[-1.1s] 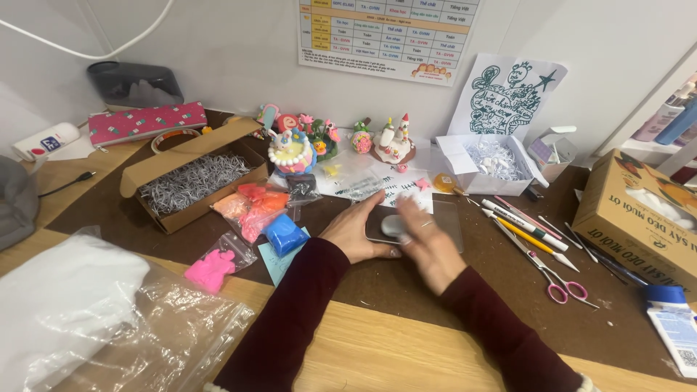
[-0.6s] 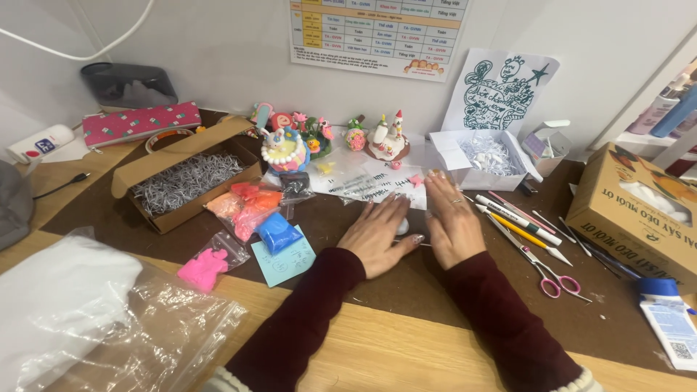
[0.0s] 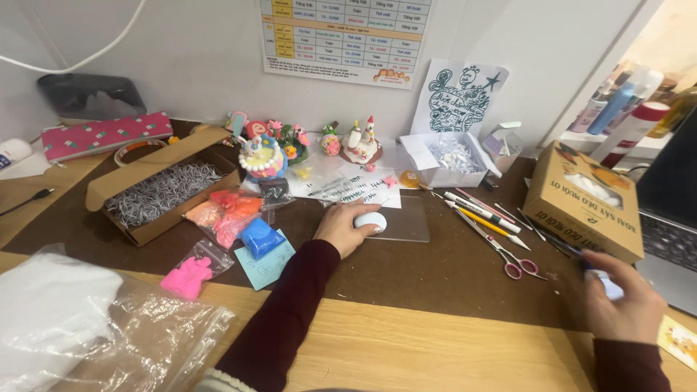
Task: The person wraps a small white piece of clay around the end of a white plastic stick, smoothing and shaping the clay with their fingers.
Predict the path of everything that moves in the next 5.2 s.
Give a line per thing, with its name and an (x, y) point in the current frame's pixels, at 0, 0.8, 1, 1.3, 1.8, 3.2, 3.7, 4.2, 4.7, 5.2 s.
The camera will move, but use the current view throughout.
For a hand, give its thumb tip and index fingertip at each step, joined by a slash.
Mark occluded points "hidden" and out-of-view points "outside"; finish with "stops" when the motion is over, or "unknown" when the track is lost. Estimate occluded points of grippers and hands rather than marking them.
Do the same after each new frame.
pale bluish-white clay lump: (370, 222) (373, 219) (373, 219) (368, 218) (368, 221) (370, 226) (381, 216) (382, 215) (387, 202) (385, 205)
left hand: (375, 227)/(380, 206) (364, 212)/(369, 209) (362, 209)/(367, 212) (369, 220)/(370, 207) (356, 201)/(360, 191) (380, 228)/(382, 228) (387, 227)/(389, 223) (386, 228)/(388, 220) (374, 193)/(392, 207) (375, 193)/(392, 208)
right hand: (591, 275)/(582, 255) (371, 226)/(370, 206) (372, 224)/(372, 207) (379, 218)/(374, 207) (371, 233)/(373, 207) (359, 251)/(357, 201) (369, 237)/(372, 197) (370, 234)/(373, 195) (370, 219)/(385, 177) (365, 226)/(381, 181)

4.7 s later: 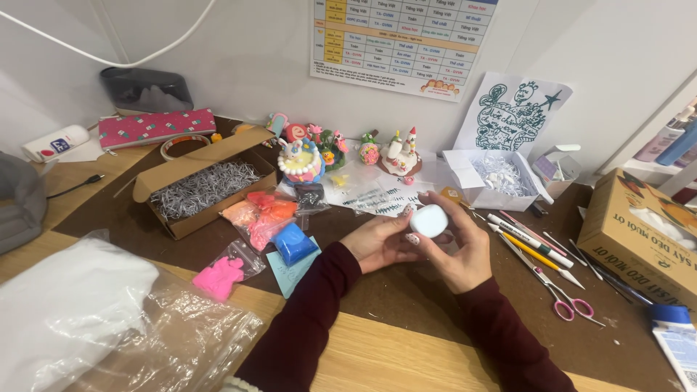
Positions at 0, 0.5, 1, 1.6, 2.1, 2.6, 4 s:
pale bluish-white clay lump: (429, 221) (427, 224) (421, 229) (420, 228) (420, 225) (418, 224) (417, 213)
left hand: (416, 210)/(433, 227) (419, 211)/(434, 228) (418, 217)/(426, 223) (417, 219)/(423, 221) (420, 228)/(422, 218) (414, 221)/(417, 214) (406, 213)/(416, 195)
right hand: (409, 238)/(429, 195) (403, 244)/(425, 198) (407, 245)/(419, 208) (412, 250)/(418, 206) (408, 247)/(424, 209) (415, 246)/(420, 208) (418, 233)/(427, 204)

